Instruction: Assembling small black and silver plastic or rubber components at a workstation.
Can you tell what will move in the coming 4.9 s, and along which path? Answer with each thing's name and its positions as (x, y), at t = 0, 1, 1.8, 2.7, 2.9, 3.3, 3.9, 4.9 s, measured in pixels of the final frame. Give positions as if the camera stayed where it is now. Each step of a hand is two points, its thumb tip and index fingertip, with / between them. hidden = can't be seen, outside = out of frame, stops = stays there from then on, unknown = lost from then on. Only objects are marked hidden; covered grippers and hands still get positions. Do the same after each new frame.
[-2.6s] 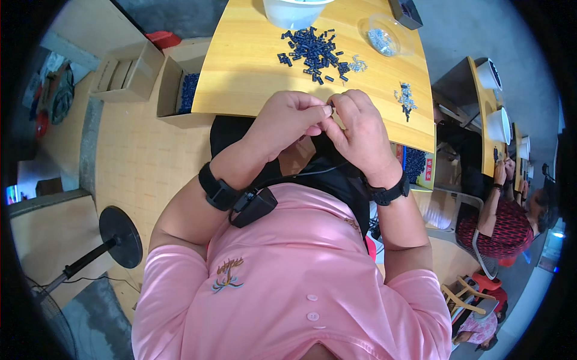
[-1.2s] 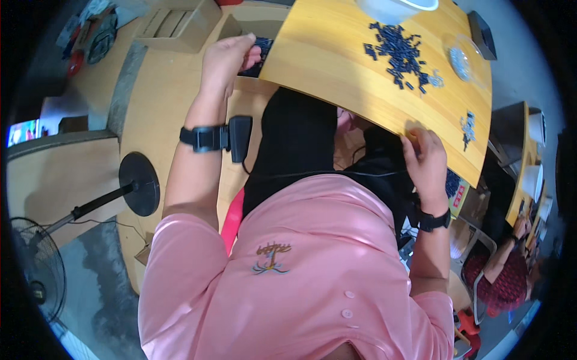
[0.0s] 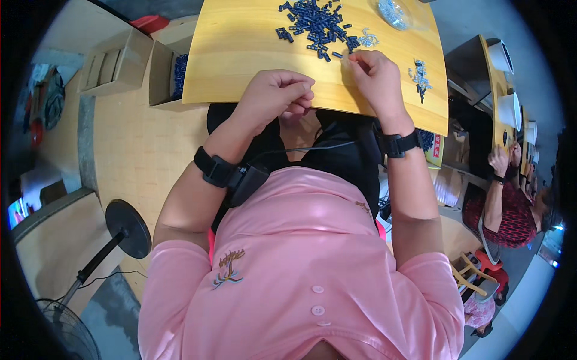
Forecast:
small black plastic sleeve: (337, 55) (337, 76) (324, 86) (322, 79) (322, 78) (318, 77) (327, 84) (326, 89)
small silver metal insert: hidden hidden hidden hidden hidden (348, 66) (332, 83) (328, 92)
left hand: (308, 85)/(311, 86) (327, 79)/(330, 75) (321, 87)/(324, 85) (318, 83)/(320, 81) (318, 85)/(318, 81) (316, 84)/(315, 81) (322, 90)/(322, 84) (323, 87)/(327, 91)
right hand: (354, 64)/(356, 60) (345, 85)/(348, 79) (331, 100)/(332, 85) (357, 61)/(361, 63) (361, 65)/(363, 65) (354, 69)/(356, 68) (343, 86)/(346, 82) (328, 99)/(331, 86)

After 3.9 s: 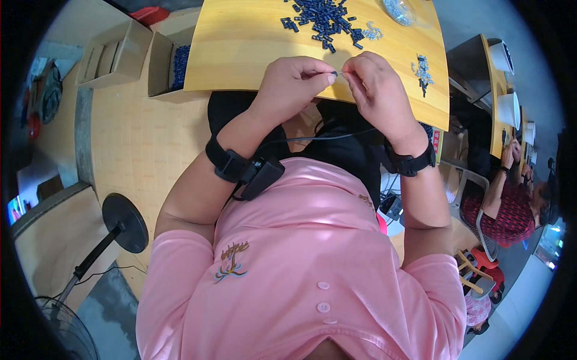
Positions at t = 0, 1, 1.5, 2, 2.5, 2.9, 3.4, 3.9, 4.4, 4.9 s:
small black plastic sleeve: (334, 74) (333, 79) (316, 61) (309, 61) (309, 62) (315, 61) (312, 62) stops
left hand: (330, 79)/(330, 74) (331, 76)/(334, 80) (312, 61)/(316, 66) (304, 59)/(309, 64) stops
right hand: (352, 76)/(354, 72) (336, 88)/(340, 75) (347, 65)/(346, 53) (338, 35)/(337, 31) (334, 31)/(338, 32) (336, 30)/(342, 32) (338, 31)/(341, 34) (340, 32)/(342, 32) (335, 33)/(338, 35) (346, 41)/(346, 40)

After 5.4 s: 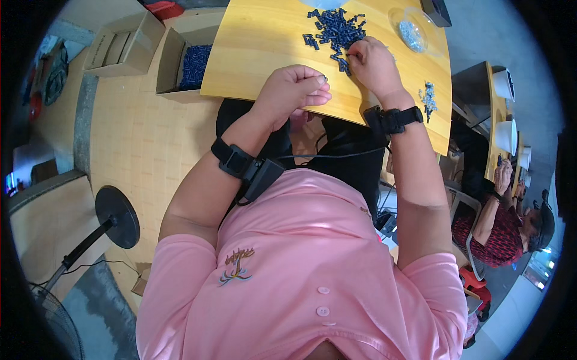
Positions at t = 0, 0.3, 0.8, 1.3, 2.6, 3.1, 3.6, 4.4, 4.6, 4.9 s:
small black plastic sleeve: (325, 78) (326, 78) (341, 85) (348, 91) (349, 87) (347, 82) (351, 83) hidden hidden hidden
small black plastic cap: hidden (355, 55) (352, 83) (352, 91) (352, 87) (349, 82) (353, 85) hidden hidden hidden
left hand: (322, 77)/(324, 82) (322, 78)/(325, 80) (337, 90)/(337, 85) (344, 97)/(345, 90) (346, 91)/(344, 87) (345, 78)/(345, 80) (347, 85)/(350, 91) (341, 103)/(345, 113) (331, 110)/(332, 116) (315, 105)/(316, 113)
right hand: (354, 55)/(353, 53) (360, 58)/(360, 56) (358, 87)/(355, 80) (361, 95)/(358, 89) (361, 88)/(361, 83) (354, 89)/(353, 66) (347, 94)/(356, 71) (343, 110)/(359, 111) (339, 119)/(352, 116) (321, 120)/(333, 115)

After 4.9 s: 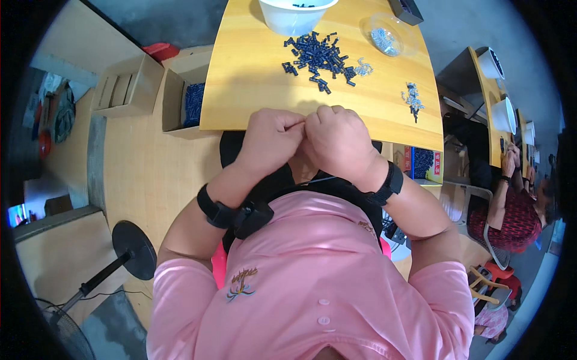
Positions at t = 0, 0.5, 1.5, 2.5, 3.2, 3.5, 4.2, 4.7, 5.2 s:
small silver metal insert: hidden hidden hidden hidden hidden hidden (365, 77) (332, 104) (335, 107)
left hand: (299, 126)/(303, 133) (169, 77)/(174, 82) (321, 101)/(321, 99) (330, 106)/(332, 101) (334, 108)/(330, 104) (332, 108)/(330, 106) (324, 109)/(326, 105) (320, 93)/(327, 94) (323, 98)/(328, 100)
right hand: (307, 139)/(317, 132) (345, 125)/(351, 122) (331, 107)/(333, 102) (339, 114)/(339, 108) (338, 116)/(337, 102) (338, 115)/(339, 104) (367, 81)/(369, 79) (332, 111)/(336, 104) (338, 112)/(339, 105)

